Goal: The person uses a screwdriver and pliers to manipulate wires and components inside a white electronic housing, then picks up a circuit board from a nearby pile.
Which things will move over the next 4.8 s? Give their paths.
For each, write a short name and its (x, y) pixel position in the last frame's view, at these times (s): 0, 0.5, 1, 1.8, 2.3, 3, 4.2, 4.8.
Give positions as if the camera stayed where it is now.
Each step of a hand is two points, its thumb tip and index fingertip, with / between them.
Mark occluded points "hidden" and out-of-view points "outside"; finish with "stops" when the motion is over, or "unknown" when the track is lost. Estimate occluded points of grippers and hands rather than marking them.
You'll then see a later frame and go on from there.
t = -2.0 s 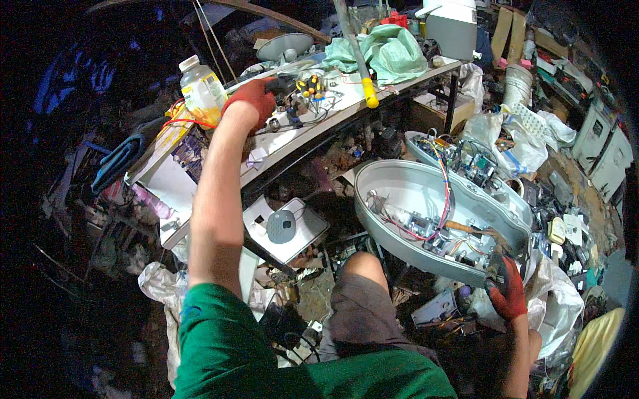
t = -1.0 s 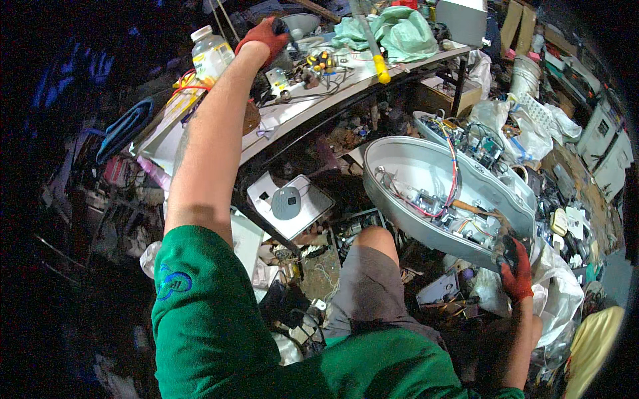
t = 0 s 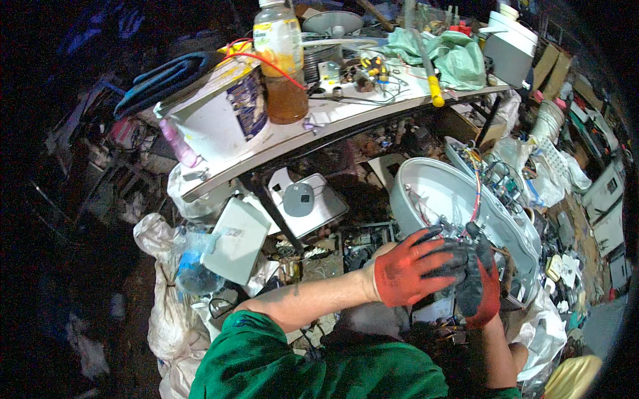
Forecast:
blue and black screwdriver: (463, 249) (438, 286) (507, 269) (479, 212) (478, 214) (479, 216) (475, 215) (479, 244)
left hand: (428, 288)/(454, 269) (432, 252)/(437, 233) (439, 241)/(441, 235) (468, 218)/(468, 215) (463, 219)/(463, 216) (464, 220)/(464, 217) (456, 219)/(458, 213) (469, 225)/(471, 216)
right hand: (465, 270)/(465, 248) (440, 289)/(441, 259) (508, 287)/(516, 260) (484, 220)/(486, 206) (481, 220)/(482, 206) (483, 220)/(484, 206) (481, 220)/(484, 214) (503, 218)/(502, 205)

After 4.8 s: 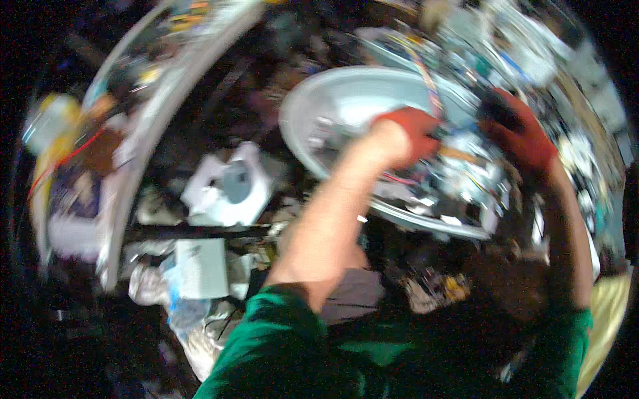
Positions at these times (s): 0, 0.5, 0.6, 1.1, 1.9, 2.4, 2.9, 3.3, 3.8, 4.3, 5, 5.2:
blue and black screwdriver: (449, 188) (455, 266) (458, 284) (459, 244) (471, 246) (492, 195) (474, 186) (509, 166) (517, 183) (513, 189) (498, 207) (501, 194)
left hand: (429, 148)/(430, 132) (366, 286)/(363, 266) (314, 317)/(316, 299) (121, 174)/(114, 171) (113, 199)/(105, 192) (105, 203)/(101, 203) (163, 284)/(149, 237) (376, 131)/(383, 90) (416, 129)/(422, 108) (429, 158)/(431, 132) (435, 191)/(443, 171) (431, 180)/(437, 163)
right hand: (482, 125)/(475, 102) (467, 292)/(447, 244) (466, 303)/(446, 258) (460, 277)/(447, 232) (468, 275)/(458, 226) (492, 213)/(486, 171) (481, 209)/(465, 174) (516, 191)/(508, 161) (525, 215)/(527, 171) (525, 219)/(523, 177) (518, 225)/(505, 197) (518, 213)/(505, 187)

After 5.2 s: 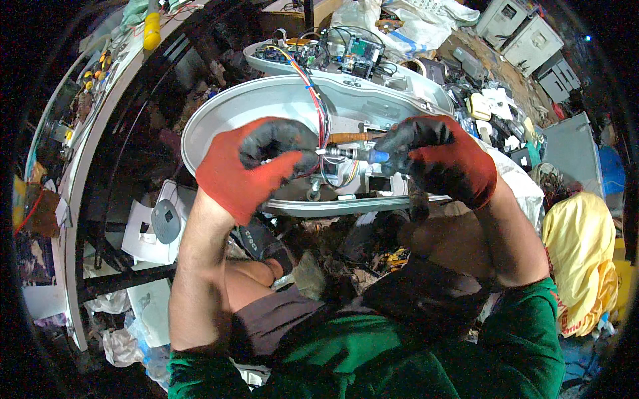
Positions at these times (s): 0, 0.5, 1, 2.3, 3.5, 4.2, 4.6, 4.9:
blue and black screwdriver: (383, 157) (379, 136) (317, 108) (313, 122) (311, 131) (315, 131) (319, 133) (322, 134)
left hand: (297, 166)/(303, 149) (302, 144)/(305, 126) (307, 132)/(309, 126) (311, 140)/(308, 129) (309, 143)/(301, 130) (298, 158)/(296, 142) (307, 157)/(301, 146) (306, 157)/(300, 147)
right hand: (407, 169)/(389, 149) (400, 125)/(387, 112) (316, 113)/(312, 93) (314, 128)/(309, 110) (312, 134)/(304, 116) (314, 133)/(303, 113) (319, 135)/(306, 118) (326, 138)/(309, 124)

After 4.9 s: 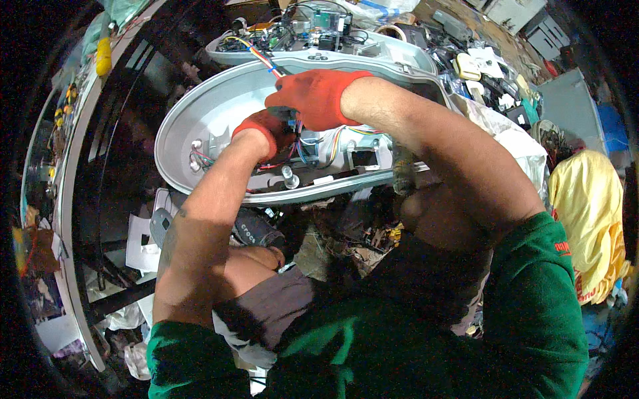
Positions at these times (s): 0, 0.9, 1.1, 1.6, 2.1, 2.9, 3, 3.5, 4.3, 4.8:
blue and black screwdriver: (293, 116) (319, 76) (323, 75) (332, 80) (329, 86) (331, 101) (331, 101) (341, 99) (336, 96) (334, 97)
bundle of multicolored wires: (298, 125) (304, 109) (304, 107) (300, 102) (312, 103) (311, 103) (311, 103) (318, 104) (313, 103) (312, 99)
left hand: (286, 142)/(279, 132) (286, 130)/(288, 118) (289, 132)/(289, 118) (287, 122)/(284, 111) (297, 121)/(299, 109) (304, 119)/(303, 103) (306, 119)/(304, 103) (304, 120)/(308, 114) (307, 114)/(307, 106) (305, 113)/(303, 106)
right hand: (297, 119)/(277, 108) (327, 57)/(328, 50) (334, 54)/(336, 49) (338, 66)/(338, 62) (325, 98)/(318, 94) (328, 119)/(314, 101) (327, 118)/(312, 99) (330, 117)/(318, 98) stops

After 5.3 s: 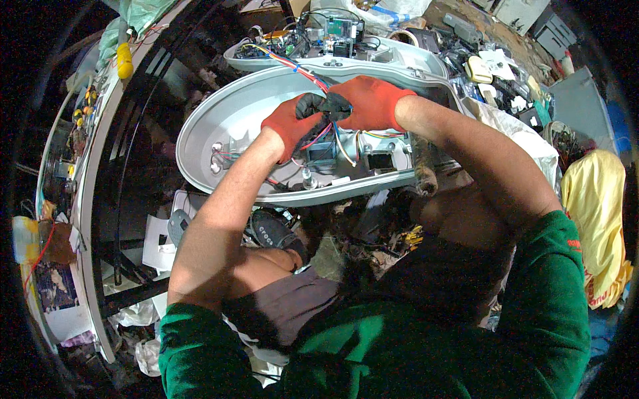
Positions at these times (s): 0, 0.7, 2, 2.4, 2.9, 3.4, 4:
blue and black screwdriver: hidden hidden hidden (373, 127) (375, 127) (370, 126) (398, 112)
bundle of multicolored wires: (327, 102) (330, 109) (324, 101) (317, 96) (316, 94) (315, 91) (315, 96)
left hand: (323, 117)/(322, 111) (325, 122)/(324, 116) (321, 120)/(310, 92) (316, 118)/(306, 88) (316, 116)/(306, 86) (314, 111)/(308, 83) (306, 96)/(306, 72)
right hand: (340, 121)/(333, 107) (338, 119)/(337, 113) (334, 108)/(335, 103) (325, 104)/(335, 98) (329, 111)/(321, 103) (322, 97)/(322, 97) (344, 86)/(339, 86)

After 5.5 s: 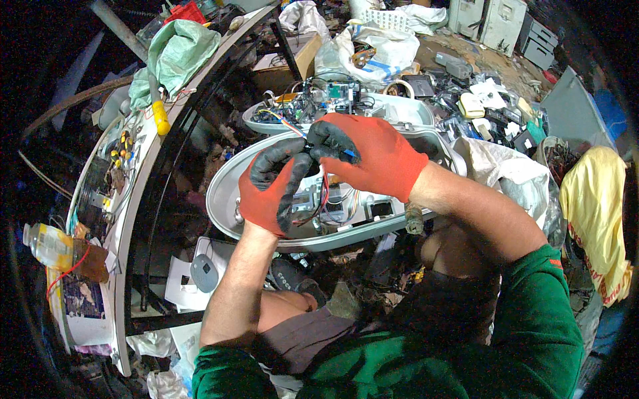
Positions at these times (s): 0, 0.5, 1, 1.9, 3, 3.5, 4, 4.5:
blue and black screwdriver: (349, 156) (363, 158) hidden hidden (375, 158) (364, 156) stops
left hand: (300, 161)/(297, 145) (304, 162)/(304, 152) (305, 164)/(298, 149) (299, 162)/(298, 146) (258, 161)/(257, 146) (346, 170)/(344, 159) (362, 167)/(358, 160) (361, 167)/(359, 159)
right hand: (328, 162)/(322, 130) (338, 162)/(326, 136) (331, 148)/(330, 139) (339, 150)/(330, 145) (366, 147)/(362, 137) (363, 144)/(357, 125) stops

